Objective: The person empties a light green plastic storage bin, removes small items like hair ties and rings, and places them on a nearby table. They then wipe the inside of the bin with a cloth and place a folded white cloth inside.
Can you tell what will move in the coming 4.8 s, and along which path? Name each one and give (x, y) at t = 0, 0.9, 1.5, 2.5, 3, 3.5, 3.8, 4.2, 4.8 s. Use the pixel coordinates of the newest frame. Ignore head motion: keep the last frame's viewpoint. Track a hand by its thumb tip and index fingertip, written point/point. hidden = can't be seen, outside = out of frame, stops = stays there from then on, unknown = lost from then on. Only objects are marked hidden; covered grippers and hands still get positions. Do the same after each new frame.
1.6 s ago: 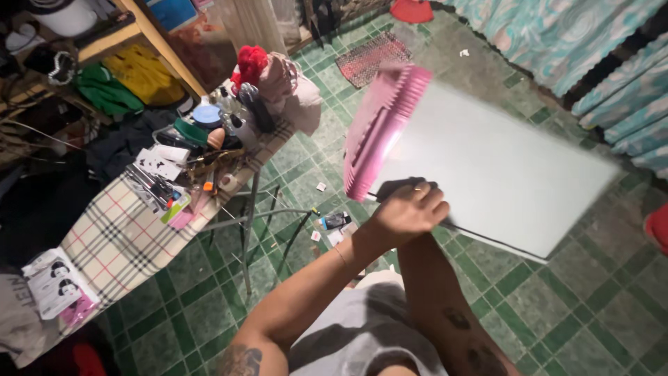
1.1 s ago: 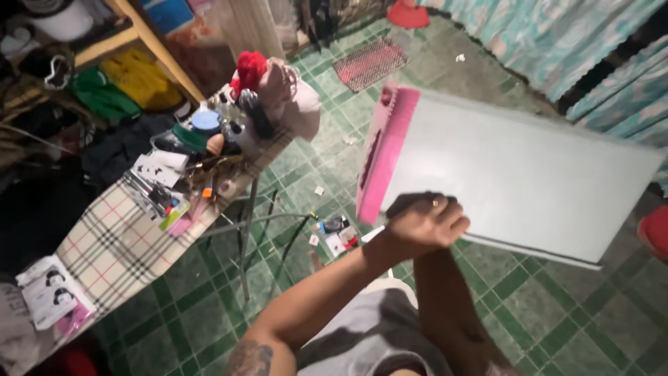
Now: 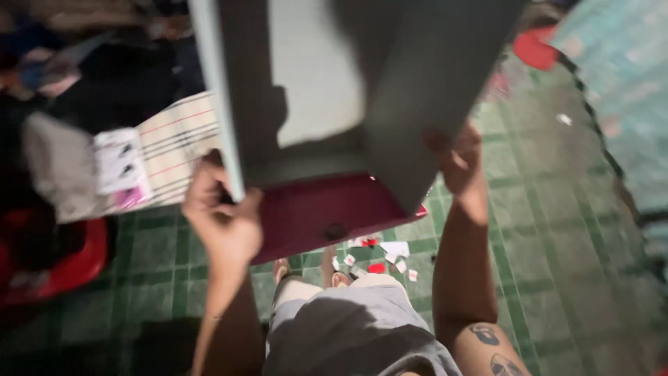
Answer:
light green plastic bin with pink front: (334, 115) (133, 144) (139, 153) (119, 160) stops
white cloth: hidden hidden hidden (391, 130) (379, 148) (388, 142) (425, 159) (508, 150) (251, 98)
left hand: (253, 192)/(241, 191) (84, 189)/(73, 194) (95, 195)/(73, 190) (383, 124)/(395, 86) (372, 133)/(373, 97) (361, 104)/(365, 98) (364, 111)/(368, 99) (359, 117)/(364, 82) (59, 87)/(41, 67)
right hand: (442, 138)/(429, 121) (214, 135)/(216, 136) (207, 135)/(208, 123) (392, 116)/(399, 116) (393, 136)/(400, 131) (415, 136)/(406, 129) (443, 130)/(434, 122) (488, 113)/(479, 101) (249, 52)/(235, 45)

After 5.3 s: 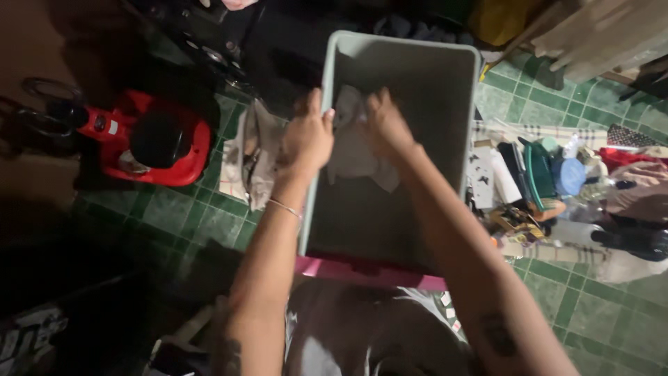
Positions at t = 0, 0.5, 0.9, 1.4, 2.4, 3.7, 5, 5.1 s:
light green plastic bin with pink front: (388, 162) (401, 168) (402, 171) (403, 171) (407, 168) (406, 169) stops
white cloth: (355, 146) (380, 143) (418, 148) (398, 248) (341, 234) (345, 211) (369, 151) (367, 137)
left hand: (330, 111)/(315, 89) (334, 120)/(329, 100) (336, 121)/(331, 100) (335, 121)/(328, 100) (336, 120)/(329, 99) (333, 125)/(327, 104) stops
right hand: (363, 124)/(373, 105) (356, 134)/(359, 113) (410, 151)/(408, 128) (380, 230)/(379, 222) (353, 258)/(339, 250) (338, 206)/(333, 208) (352, 171)/(354, 167) (351, 149)/(351, 133)

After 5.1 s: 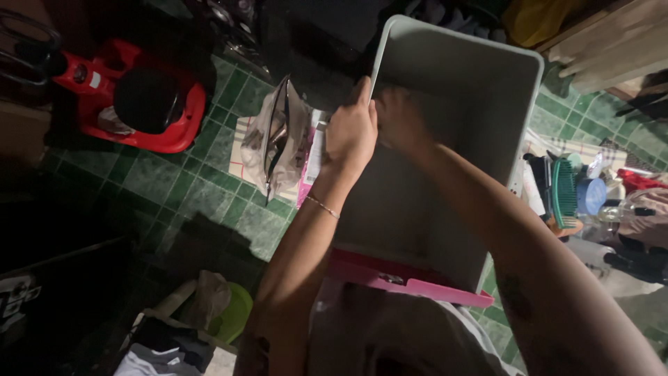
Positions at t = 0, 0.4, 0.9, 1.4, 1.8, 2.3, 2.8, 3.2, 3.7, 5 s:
light green plastic bin with pink front: (438, 159) (438, 159) (445, 163) (448, 156) (485, 181) (563, 296) (625, 344) (660, 353) outside (659, 262)
white cloth: (395, 113) (394, 114) (412, 178) (401, 217) (428, 186) (394, 197) (476, 139) (485, 137) (452, 189) (453, 200)
left hand: (371, 101)/(364, 77) (371, 104)/(364, 80) (375, 104)/(369, 82) (376, 106)/(369, 98) (399, 143)/(392, 140) (452, 306)/(445, 337) (486, 355)/outside (482, 357)/outside (499, 345)/(472, 370) (477, 300)/(443, 326)
right hand: (375, 125)/(377, 107) (395, 118)/(389, 98) (419, 192)/(419, 178) (410, 227)/(400, 218) (444, 202)/(431, 174) (387, 216)/(378, 208) (442, 160)/(443, 144) (449, 168)/(459, 150) (443, 202)/(451, 179) (455, 213)/(457, 208)

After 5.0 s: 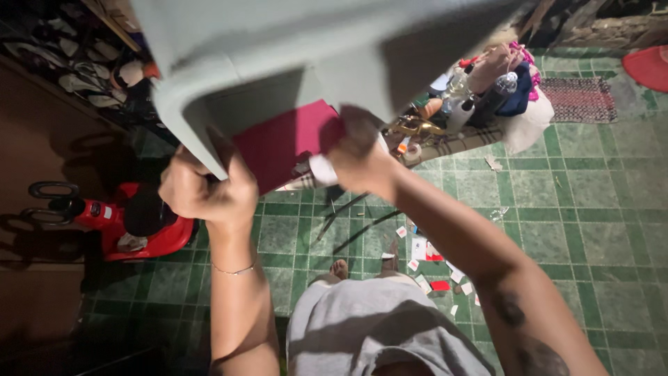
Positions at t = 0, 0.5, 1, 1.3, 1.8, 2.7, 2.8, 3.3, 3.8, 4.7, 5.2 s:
light green plastic bin with pink front: (313, 68) (318, 66) (312, 66) (320, 66) (297, 66) (272, 71) (288, 66) (336, 103) (332, 106) (314, 108) (297, 97)
white cloth: (336, 155) (305, 106) (314, 85) (320, 83) (328, 81) (332, 60) (317, 83) (263, 21) (296, 34) (308, 77) (287, 165)
left hand: (214, 132)/(213, 161) (218, 149)/(207, 179) (224, 148)/(221, 170) (234, 155)/(229, 177) (224, 156)/(214, 159) (210, 142)/(201, 148) (207, 129)/(198, 151) (233, 133)/(219, 143) (249, 139)/(236, 151) (248, 150)/(239, 161) (234, 148)/(223, 165)
right hand: (342, 163)/(346, 161) (288, 143)/(265, 122) (305, 117)/(327, 63) (302, 109)/(289, 97) (337, 78)/(334, 69) (337, 73)/(334, 56) (328, 80)/(319, 65) (280, 115)/(261, 46) (299, 61)/(288, 47) (322, 67)/(316, 43) (286, 174)/(280, 172)

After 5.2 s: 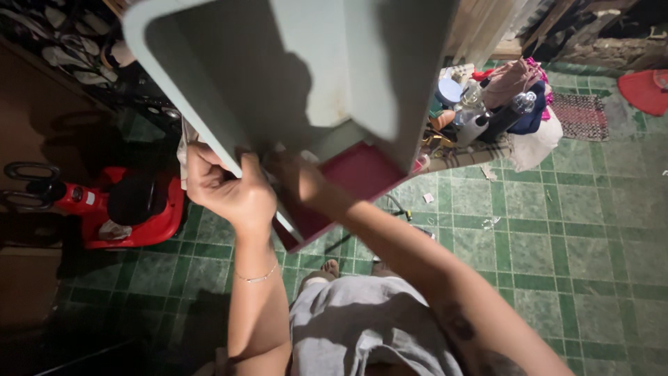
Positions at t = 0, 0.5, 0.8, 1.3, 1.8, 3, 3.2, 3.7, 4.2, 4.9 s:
light green plastic bin with pink front: (308, 99) (293, 101) (299, 111) (320, 131) (310, 132) (325, 117) (342, 109) (327, 101) (356, 113) (390, 202)
white cloth: (284, 165) (309, 150) (253, 138) (265, 53) (295, 48) (328, 129) (266, 155) (302, 108) hidden hidden
left hand: (239, 147)/(228, 165) (232, 149)/(220, 161) (240, 156)/(230, 167) (255, 164)/(244, 173) (247, 169)/(235, 180) (253, 164)/(245, 183) (254, 179)/(245, 196) (230, 171)/(223, 203) (253, 186)/(248, 209) (440, 308)/(415, 317)
right hand: (282, 175)/(276, 172) (313, 167)/(314, 162) (245, 147)/(249, 137) (286, 17)/(276, 10) (287, 68)/(273, 44) (314, 153)/(309, 143) (253, 183)/(245, 173) (303, 124)/(298, 112) (303, 108)/(303, 92) (413, 169)/(402, 158)

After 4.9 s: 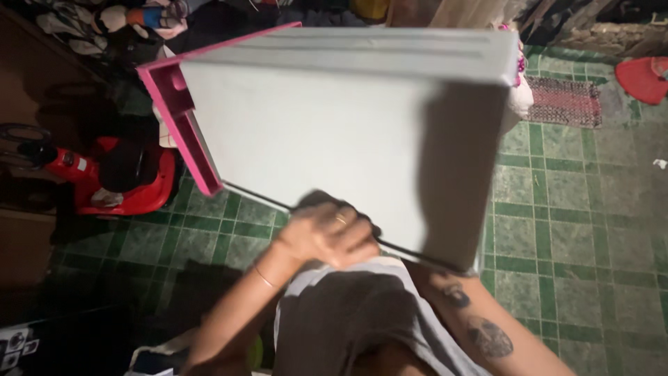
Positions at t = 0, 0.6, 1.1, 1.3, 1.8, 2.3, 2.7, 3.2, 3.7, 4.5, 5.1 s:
light green plastic bin with pink front: (339, 141) (230, 92) (252, 107) (253, 100) (268, 105) (269, 106) (278, 88) stops
white cloth: hidden (349, 113) (324, 121) (330, 122) (343, 132) (344, 131) (371, 102) (440, 53) outside (505, 79) (473, 5)
left hand: (374, 232)/(350, 239) (116, 47)/(99, 38) (189, 86)/(183, 77) (195, 69)/(189, 66) (213, 61)/(214, 75) (213, 64)/(204, 81) (282, 57)/(257, 18) (420, 84)/(418, 65) outside (487, 85)/(496, 51) outside
right hand: (376, 126)/(369, 119) (336, 84)/(335, 71) (309, 107)/(313, 109) (321, 105)/(323, 102) (336, 112)/(336, 111) (336, 105)/(337, 114) (399, 81)/(395, 76) (486, 60)/(482, 45) (605, 16)/outside (496, 107)/(526, 75) (346, 5)/outside

